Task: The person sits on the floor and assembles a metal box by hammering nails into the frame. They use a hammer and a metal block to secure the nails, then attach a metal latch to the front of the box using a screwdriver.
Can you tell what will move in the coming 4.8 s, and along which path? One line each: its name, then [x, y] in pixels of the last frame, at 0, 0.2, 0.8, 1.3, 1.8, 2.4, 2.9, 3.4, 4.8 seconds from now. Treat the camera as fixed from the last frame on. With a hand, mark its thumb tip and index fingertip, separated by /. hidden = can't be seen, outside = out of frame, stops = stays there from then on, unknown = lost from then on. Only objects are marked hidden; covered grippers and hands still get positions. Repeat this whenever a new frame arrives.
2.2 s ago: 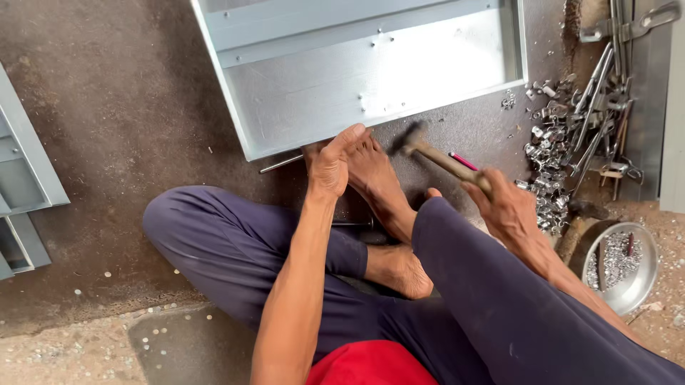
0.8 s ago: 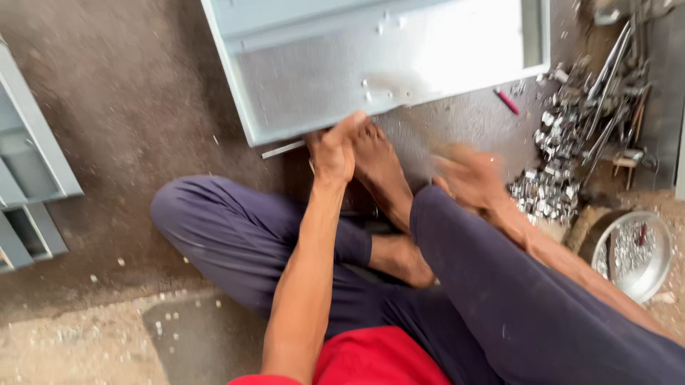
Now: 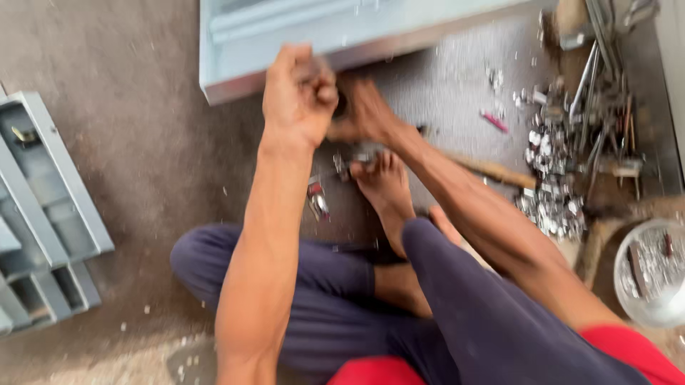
sheet metal door panel with rim: [359, 27] [366, 43] [369, 82] [373, 88] [368, 83] [362, 50] hidden hidden [357, 110]
wooden-handled hammer: [476, 166] [476, 166] [476, 166] [430, 149] [411, 140] [448, 157] [466, 191] stops
rectangular metal block: hidden [370, 130] [349, 145] [349, 145] [349, 145] [349, 145] [349, 145] [349, 145] hidden
latch bolt rod with hasp: [317, 187] [317, 187] [317, 187] [317, 187] [317, 187] [317, 187] [317, 187] hidden [257, 187]
left hand: [300, 43]/[306, 56] [322, 82]/[316, 92] [245, 93]/[245, 106] [301, 125]/[280, 121] [299, 126]/[279, 119] [307, 117]/[276, 101] [296, 45]/[296, 21] unknown
right hand: [338, 124]/[342, 106] [358, 137]/[354, 108] [444, 158]/[452, 130] [469, 209]/[466, 202] [358, 159]/[372, 146] [415, 173]/[422, 161] [368, 153]/[381, 141] [390, 138]/[398, 124] [528, 114]/[530, 111]

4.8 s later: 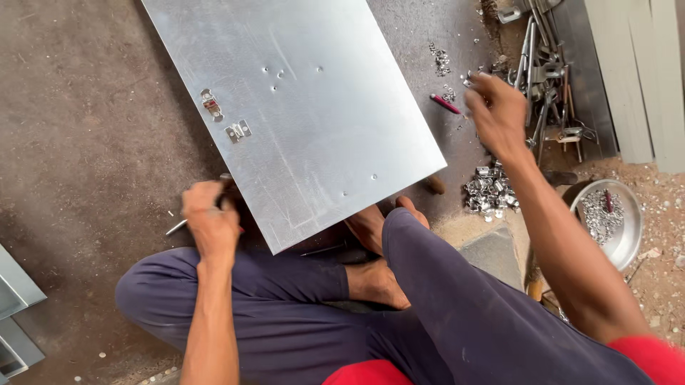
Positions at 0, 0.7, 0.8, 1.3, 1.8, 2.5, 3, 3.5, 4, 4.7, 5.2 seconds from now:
sheet metal door panel with rim: [294, 107] [294, 107] [294, 107] [294, 107] [294, 107] [294, 107] [294, 107] [294, 107] [282, 103] [273, 69] [261, 90]
latch bolt rod with hasp: [198, 212] [297, 83] [295, 80] [215, 78] [225, 78] [226, 76] [227, 73] [224, 72] [265, 43] [345, 143] [326, 156]
left hand: [228, 200]/[228, 181] [332, 86]/[331, 76] [328, 80]/[328, 72] [239, 75]/[236, 66] [251, 72]/[244, 64] [249, 70]/[245, 61] [250, 68]/[250, 56] [244, 72]/[244, 57] [231, 127]/[167, 27] [271, 170]/[280, 132] [261, 140]/[275, 127]
right hand: [469, 95]/[470, 92] [460, 65]/[460, 66] [451, 70]/[452, 69] [366, 108]/[364, 103] [253, 51]/[254, 48] [250, 43]/[254, 38] [264, 66]/[271, 42] [259, 65]/[267, 37] [277, 19]/outside [335, 81]/[302, 78] [313, 97]/[278, 104]

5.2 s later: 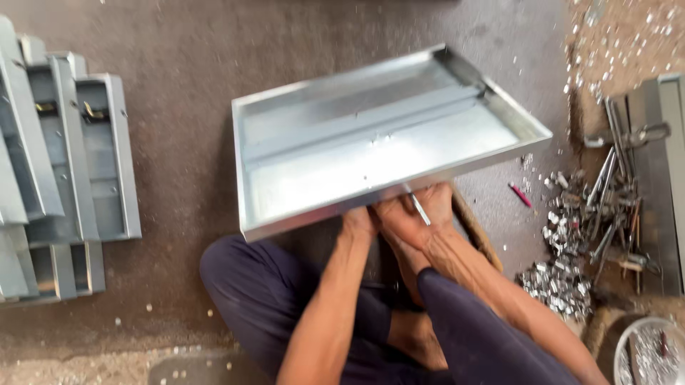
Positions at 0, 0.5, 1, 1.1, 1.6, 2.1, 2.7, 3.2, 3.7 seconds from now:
sheet metal door panel with rim: [375, 139] [349, 99] [356, 122] [359, 134] [360, 132] [364, 135] [364, 133] [404, 126] [411, 123]
wooden-handled hammer: [471, 225] [471, 225] [463, 209] [477, 222] [442, 189] [600, 236] [508, 146] [513, 146] [445, 174]
latch bolt rod with hasp: [417, 206] [372, 165] [388, 212] [391, 228] [390, 218] [391, 214] [402, 228] [422, 220] [420, 214]
left hand: [356, 177]/[370, 171] [318, 130]/[335, 117] [339, 160]/[354, 149] [346, 170]/[361, 161] [348, 163]/[364, 155] [346, 162]/[365, 154] [351, 171]/[372, 164] [381, 183]/[394, 181] [390, 186]/[423, 161]
right hand: [427, 157]/[398, 154] [379, 183]/[404, 153] [455, 211]/[483, 194] [479, 239]/[496, 232] [465, 251]/[466, 245] [378, 237]/[374, 226] [478, 206]/[492, 198] [480, 203]/[502, 200] [472, 221]/[466, 228]

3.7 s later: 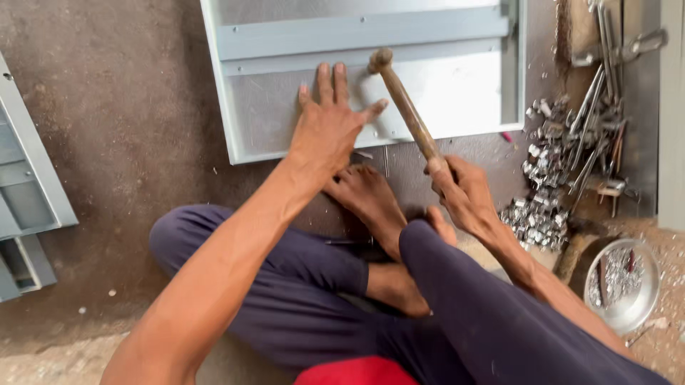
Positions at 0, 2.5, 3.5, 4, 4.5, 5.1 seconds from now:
sheet metal door panel with cloudy patch: hidden hidden outside [353, 57] [364, 55] [364, 55]
wooden-handled hammer: [408, 112] [416, 158] [416, 158] [416, 158] [416, 158] [445, 190]
left hand: [350, 133]/[384, 99] outside [325, 110]/[337, 88] [293, 134]/[291, 122] [482, 164]/[478, 151] [436, 157]/[434, 149]
right hand: [440, 164]/[435, 172] [351, 156]/[359, 152] [460, 17]/[455, 7] [468, 127]/[463, 129] [522, 113]/[542, 102] [453, 203]/[461, 192]

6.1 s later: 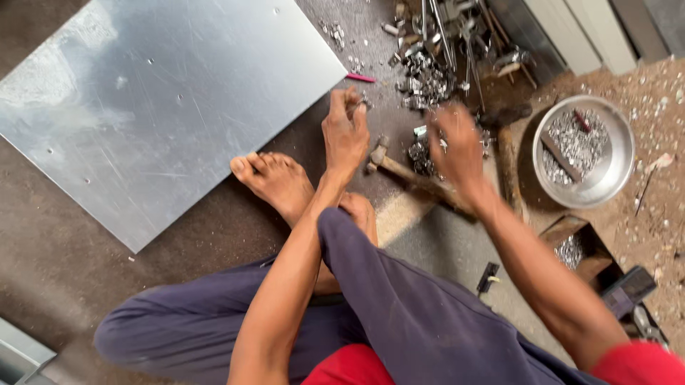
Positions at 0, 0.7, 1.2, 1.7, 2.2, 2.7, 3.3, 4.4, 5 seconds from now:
latch bolt rod with hasp: hidden hidden hidden [308, 58] [263, 57] [261, 127] [243, 185] [216, 132] [215, 145]
small metal latch bracket: [362, 104] [356, 136] [198, 121] [198, 74] [199, 100] [253, 156] [253, 205] [206, 150] [217, 163]
small metal latch bracket: hidden hidden [185, 146] [155, 130] [122, 111] [122, 111] [178, 132] [205, 113] [182, 124]
left hand: [360, 111]/[353, 100] [348, 109]/[361, 115] [205, 142]/[183, 107] [205, 103]/[188, 77] [213, 106]/[204, 100] [147, 119]/[119, 83] [179, 135]/[185, 140] [236, 183]/[226, 160] [223, 177]/[209, 163]
right hand: [426, 125]/[427, 112] [376, 89]/[371, 80] [441, 15]/outside [322, 70]/[310, 58] [283, 90]/[276, 86] [289, 116]/[282, 132] [263, 164]/[264, 175] [247, 148]/[233, 144] [244, 131]/[231, 123]

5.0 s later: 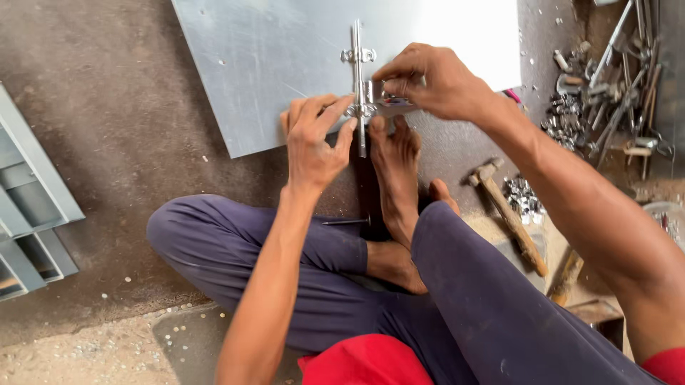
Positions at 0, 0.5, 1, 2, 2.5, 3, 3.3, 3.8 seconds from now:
pink marker pen: [513, 95] hidden hidden [572, 79] [395, 109] [381, 114] [366, 111] [381, 30]
small metal latch bracket: [359, 56] [355, 55] [358, 40] [358, 38] [355, 40] stops
left hand: [356, 126]/[354, 106] [353, 120]/[350, 107] [363, 40]/[344, 28] [370, 96]/[359, 17] stops
right hand: [391, 90]/[379, 76] [393, 108]/[375, 85] [395, 114]/[377, 87] [551, 83]/[554, 72] [393, 115]/[393, 103] [383, 120]/[381, 106] [368, 123]/[362, 108] [382, 29]/[380, 19]

